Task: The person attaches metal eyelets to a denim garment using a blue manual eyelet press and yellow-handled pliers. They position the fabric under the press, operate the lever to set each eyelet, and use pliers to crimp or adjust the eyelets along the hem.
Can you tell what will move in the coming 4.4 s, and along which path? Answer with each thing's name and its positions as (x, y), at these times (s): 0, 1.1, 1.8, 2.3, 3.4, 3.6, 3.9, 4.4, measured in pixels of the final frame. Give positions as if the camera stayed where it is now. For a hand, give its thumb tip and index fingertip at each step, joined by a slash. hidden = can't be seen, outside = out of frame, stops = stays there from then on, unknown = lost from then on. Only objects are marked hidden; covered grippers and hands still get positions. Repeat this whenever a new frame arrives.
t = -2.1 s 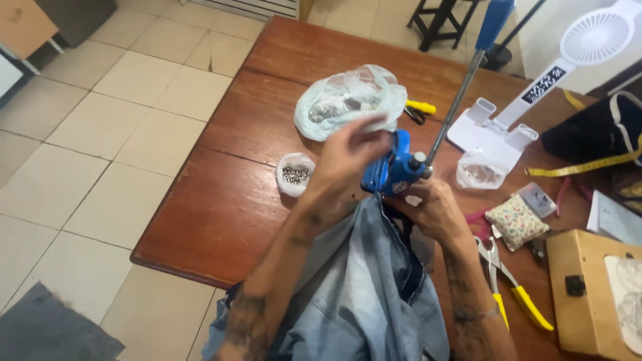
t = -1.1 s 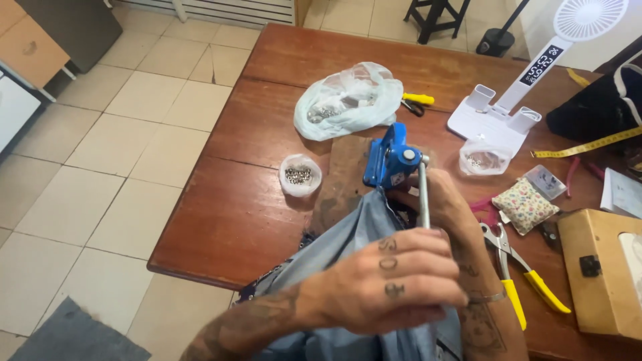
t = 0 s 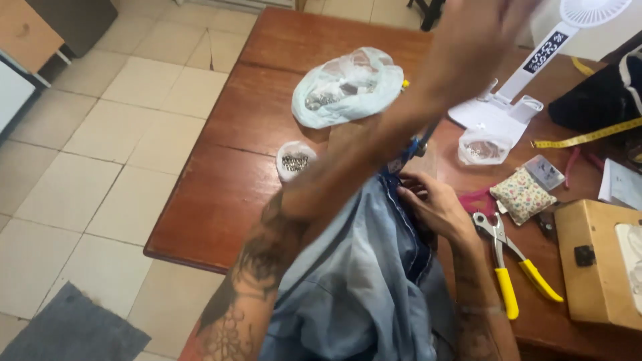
blue denim garment: (356, 276) (357, 303) (336, 356) (336, 335) outside outside (359, 337) (359, 324)
metal lever of blue eyelet press: (431, 130) (443, 97) stops
left hand: outside/(536, 7) (360, 217)/(363, 206) outside/(322, 346) (318, 356)/(314, 346) (373, 350)/(367, 358) (352, 321)/(350, 325) (358, 274)/(352, 274) (368, 256)/(364, 254)
right hand: (400, 191)/(398, 175) (406, 233)/(410, 209) (442, 291)/(443, 286) (429, 328)/(427, 331) (387, 329)/(379, 335) (438, 287)/(423, 303) (416, 275)/(417, 287) (413, 310)/(419, 288)

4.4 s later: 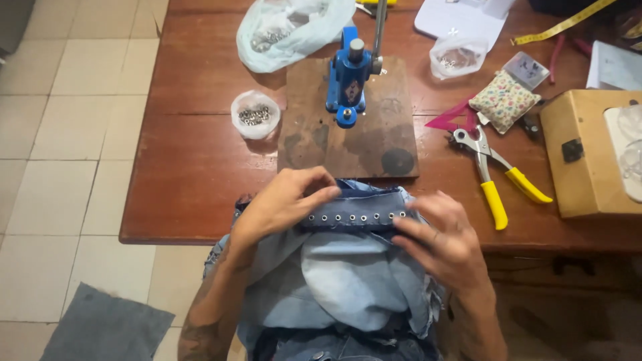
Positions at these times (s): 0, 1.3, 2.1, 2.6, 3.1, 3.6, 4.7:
blue denim garment: (341, 261) (340, 258) (336, 261) (336, 265) (334, 263) (328, 261) (324, 258)
yellow-handled rotary punch pliers: (492, 166) (532, 191) (477, 211) (413, 189) (413, 193) (410, 194) (426, 183)
left hand: (339, 192)/(337, 192) (377, 224)/(372, 230) (371, 224)/(370, 226) (367, 224)/(350, 229) (367, 228)/(361, 222) (364, 227)/(369, 213) (363, 212)/(358, 225)
right hand: (395, 237)/(396, 214) (509, 215)/(521, 227) (508, 226)/(491, 189) (455, 172)/(422, 154) (454, 176)/(418, 152) (449, 174)/(414, 149) (453, 208)/(453, 164)

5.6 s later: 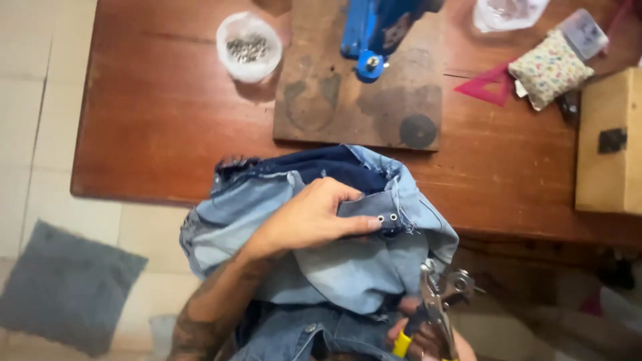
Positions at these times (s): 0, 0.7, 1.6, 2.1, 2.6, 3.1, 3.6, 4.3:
blue denim garment: (326, 246) (314, 246) (319, 215) (332, 220) (333, 217) (331, 210) (325, 208) (317, 211)
yellow-handled rotary punch pliers: (433, 311) (406, 289) (406, 265) (446, 232) (438, 250) (441, 259) (431, 259) (436, 252)
left hand: (380, 225)/(356, 233) (380, 238)/(370, 251) (360, 201)/(357, 211) (353, 217)/(339, 208) (417, 187)/(401, 162) (416, 200)/(399, 193) (405, 214)/(358, 204) (396, 212)/(357, 208)
right hand: (424, 343)/(409, 304) (392, 331)/(388, 304) (388, 299)/(375, 278) (431, 266)/(415, 243) (423, 284)/(408, 260) (431, 293)/(416, 266) (419, 292)/(405, 276) (420, 286)/(413, 278)

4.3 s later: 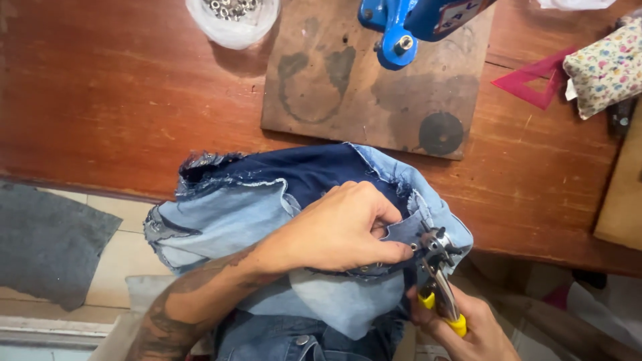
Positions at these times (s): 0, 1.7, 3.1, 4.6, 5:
blue denim garment: (311, 241) (322, 248) (311, 250) (303, 247) (302, 247)
yellow-handled rotary punch pliers: (438, 276) (420, 323) (423, 277) (407, 277) (412, 284)
left hand: (409, 252)/(363, 245) (405, 260)/(382, 272) (410, 259)/(359, 260) (383, 262)/(367, 269) (378, 269)/(375, 266)
right hand: (416, 312)/(408, 299) (399, 360)/(390, 328) (394, 312)/(394, 308) (378, 311)/(376, 305) (376, 304)/(380, 302)

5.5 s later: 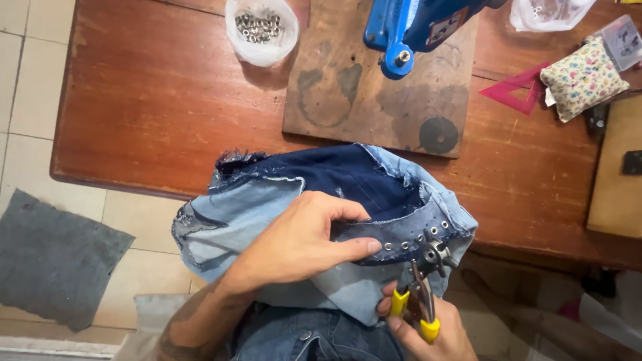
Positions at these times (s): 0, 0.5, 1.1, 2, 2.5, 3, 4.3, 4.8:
yellow-handled rotary punch pliers: (420, 286) (408, 281) (408, 280) (405, 292) (401, 284) (402, 283) (406, 302) (396, 295)
left hand: (379, 245)/(365, 250) (383, 250)/(369, 258) (383, 250)/(375, 257) (374, 254)/(364, 253) (369, 253)/(358, 257) (369, 251)/(362, 253) (360, 248)/(348, 255) (355, 256)/(341, 255)
right hand: (389, 320)/(386, 293) (385, 317)/(381, 295) (380, 305)/(382, 303) (381, 330)/(375, 304) (378, 319)/(373, 298) (373, 312)/(371, 306) (398, 336)/(372, 317) (374, 352)/(370, 316)

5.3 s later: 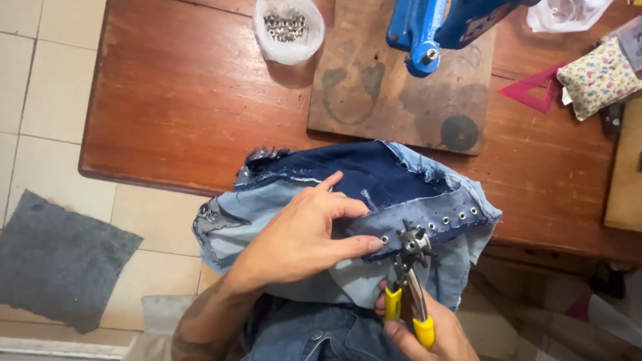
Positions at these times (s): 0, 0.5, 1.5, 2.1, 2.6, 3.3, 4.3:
blue denim garment: (346, 226) (345, 230) (348, 226) (364, 228) (354, 228) (354, 230) (358, 233)
yellow-handled rotary punch pliers: (407, 276) (410, 276) (431, 278) (421, 290) (423, 277) (430, 279) (417, 279)
left hand: (381, 241)/(366, 243) (380, 242)/(370, 241) (378, 243)/(381, 219) (395, 235)/(386, 236) (390, 241)/(384, 239) (388, 239)/(384, 232) (384, 221)/(367, 235)
right hand: (388, 325)/(383, 293) (389, 318)/(382, 294) (390, 300)/(396, 299) (397, 333)/(395, 293) (396, 319)/(393, 298) (394, 306)/(399, 300) (391, 324)/(391, 289)

